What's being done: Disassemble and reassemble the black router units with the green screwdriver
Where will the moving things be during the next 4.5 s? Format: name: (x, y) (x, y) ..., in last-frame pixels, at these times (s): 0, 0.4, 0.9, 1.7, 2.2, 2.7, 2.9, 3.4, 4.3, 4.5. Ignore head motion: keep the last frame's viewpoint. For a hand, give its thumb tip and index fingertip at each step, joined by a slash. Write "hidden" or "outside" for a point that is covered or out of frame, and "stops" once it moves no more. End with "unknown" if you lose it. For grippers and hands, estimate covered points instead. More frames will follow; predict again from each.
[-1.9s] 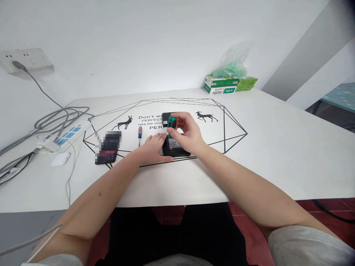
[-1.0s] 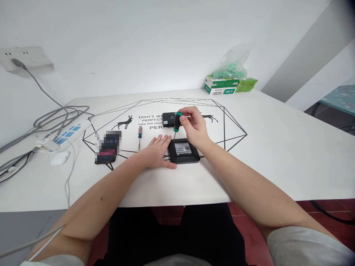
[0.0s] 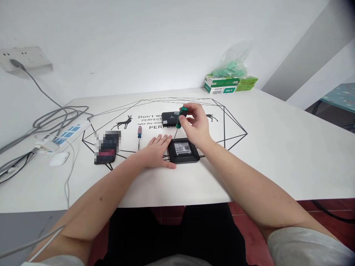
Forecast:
right hand: (180, 117)/(182, 107) (174, 121)/(177, 111) (177, 117)/(178, 112) (177, 117)/(174, 111) (174, 119)/(176, 113) (175, 117)/(179, 112) (173, 120)/(178, 113) (170, 122)/(175, 113) (173, 122)/(176, 114) (174, 118)/(180, 110)

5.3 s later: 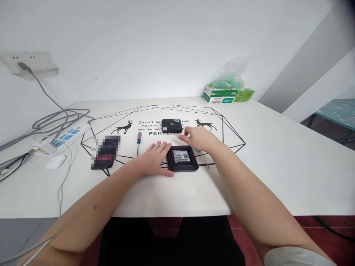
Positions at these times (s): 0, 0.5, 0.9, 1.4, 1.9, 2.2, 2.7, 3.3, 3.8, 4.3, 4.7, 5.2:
green and black screwdriver: (190, 142) (199, 147) stops
black square router unit: (182, 158) (179, 154) (166, 147) (151, 145) (152, 141) (153, 133) (152, 128) stops
left hand: (175, 175)/(171, 143) (174, 174)/(168, 143) (172, 165)/(163, 124) (149, 157)/(149, 138) (148, 151)/(149, 136) (149, 141)/(150, 134) (145, 134)/(146, 136) (152, 140)/(153, 138) (152, 139)/(153, 133) (144, 134)/(144, 127) (144, 133)/(141, 128) (146, 132)/(142, 133)
right hand: (179, 135)/(185, 138) (174, 130)/(179, 135) (167, 132)/(160, 131) (155, 161)/(155, 143) (163, 150)/(157, 139) (162, 143)/(162, 136) (160, 146)/(161, 145) stops

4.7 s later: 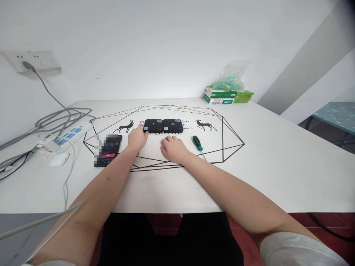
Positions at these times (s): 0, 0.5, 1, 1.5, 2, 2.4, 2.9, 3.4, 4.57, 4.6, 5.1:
green and black screwdriver: (199, 146) (199, 146) (199, 146) (199, 146) (199, 146) (199, 146) (194, 140) (191, 135) (179, 133) stops
black square router unit: (173, 126) (173, 126) (172, 126) (173, 126) (176, 140) (169, 141) (166, 146) (169, 154) stops
left hand: (146, 132)/(143, 128) (148, 132)/(144, 132) (143, 134)/(143, 128) (145, 137)/(144, 128) (148, 138)/(148, 128) (161, 149)/(164, 126) (167, 162)/(166, 130) (170, 169)/(172, 142) (174, 169)/(178, 145) stops
right hand: (162, 146)/(163, 145) (162, 147)/(163, 145) (167, 132)/(166, 123) (169, 136)/(169, 123) (171, 154)/(166, 132) (166, 155)/(166, 121) (168, 139)/(168, 123) (185, 126)/(187, 120) (172, 126)/(177, 119) (173, 126)/(177, 120) (174, 127)/(174, 120)

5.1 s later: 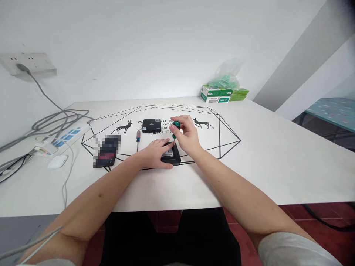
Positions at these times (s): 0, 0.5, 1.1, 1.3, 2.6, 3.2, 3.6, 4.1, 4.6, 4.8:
right hand: (170, 126)/(170, 120) (173, 125)/(174, 119) (180, 121)/(174, 116) (171, 125)/(173, 119) (179, 125)/(176, 115) (178, 124)/(173, 118) (179, 125)/(176, 115) (177, 125)/(174, 117) (176, 125)/(175, 118) (170, 127)/(175, 117)

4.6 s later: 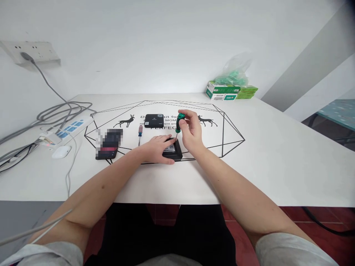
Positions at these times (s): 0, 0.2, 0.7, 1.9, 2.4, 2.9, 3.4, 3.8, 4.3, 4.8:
green and black screwdriver: (179, 127) (178, 127) (178, 126) (179, 127) (179, 126) (178, 127) (180, 125) (179, 125) (182, 124) (184, 122)
left hand: (174, 163)/(176, 139) (174, 163)/(176, 140) (174, 163)/(176, 139) (174, 163)/(176, 139) (174, 163)/(176, 139) (175, 163)/(176, 139) (174, 163)/(176, 139) (174, 162)/(175, 138) (176, 155)/(174, 139) (154, 134)/(155, 138)
right hand: (179, 121)/(179, 113) (173, 123)/(179, 113) (173, 122)/(179, 111) (175, 123)/(177, 114) (173, 122)/(177, 111) (173, 123)/(177, 111) (175, 123)/(179, 110) (176, 122)/(182, 109) (180, 118)/(188, 107) (186, 115)/(195, 106)

